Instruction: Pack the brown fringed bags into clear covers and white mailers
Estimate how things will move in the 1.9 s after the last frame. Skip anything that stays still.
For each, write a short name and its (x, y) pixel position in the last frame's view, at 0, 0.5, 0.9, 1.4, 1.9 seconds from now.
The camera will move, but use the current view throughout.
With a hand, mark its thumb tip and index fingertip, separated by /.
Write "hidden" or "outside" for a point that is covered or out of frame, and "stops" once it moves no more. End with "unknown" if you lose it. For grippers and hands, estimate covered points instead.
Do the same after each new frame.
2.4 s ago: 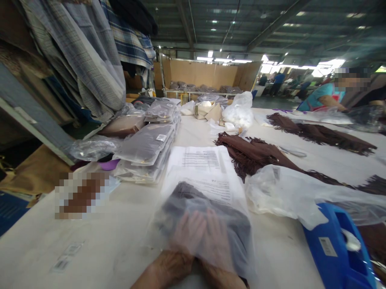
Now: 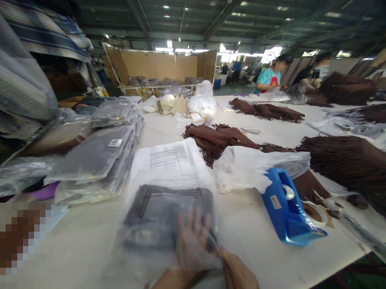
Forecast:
left hand: (218, 243)/(210, 215) (217, 234)/(208, 207) (112, 271)/(113, 254) (108, 234)/(115, 245) (109, 230)/(112, 246)
right hand: (228, 268)/(219, 252) (174, 250)/(174, 238) unknown

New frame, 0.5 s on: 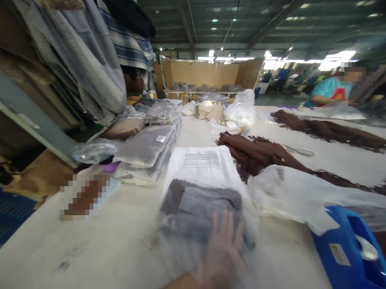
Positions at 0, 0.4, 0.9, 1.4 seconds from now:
left hand: (250, 259)/(242, 225) (149, 251)/(151, 236) (148, 216)/(151, 228) (150, 213)/(151, 228)

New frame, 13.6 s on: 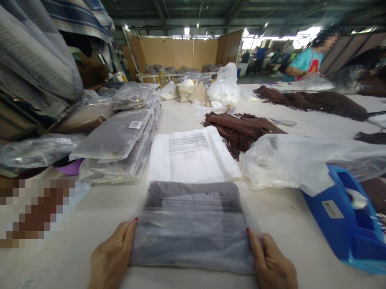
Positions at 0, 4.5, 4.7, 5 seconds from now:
folded dark brown fringed bag: (192, 225) (192, 213) (192, 220) (191, 218)
clear plastic cover: (192, 226) (192, 214) (192, 222) (191, 220)
left hand: (132, 225)/(137, 226) (194, 228)/(199, 208) (195, 227)/(200, 205) (197, 230)/(200, 205)
right hand: (251, 238)/(248, 243) outside (306, 268)/(314, 281) (240, 214)/(239, 220)

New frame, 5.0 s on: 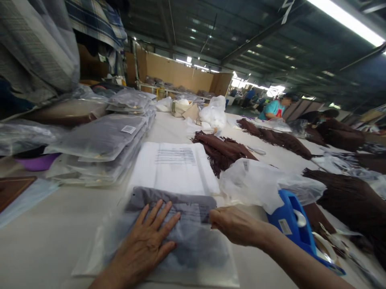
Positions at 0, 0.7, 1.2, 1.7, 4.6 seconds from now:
folded dark brown fringed bag: (169, 229) (170, 229) (171, 228) (171, 229) (163, 236)
clear plastic cover: (169, 230) (170, 230) (171, 231) (171, 232) (163, 237)
left hand: (173, 242)/(180, 215) (173, 241)/(179, 214) (173, 241)/(180, 215) (172, 241)/(180, 214) (132, 236)/(133, 207)
right hand: (215, 226)/(213, 231) (213, 249)/(210, 231) (212, 235)/(208, 234) (215, 261)/(201, 251) (180, 245)/(186, 256)

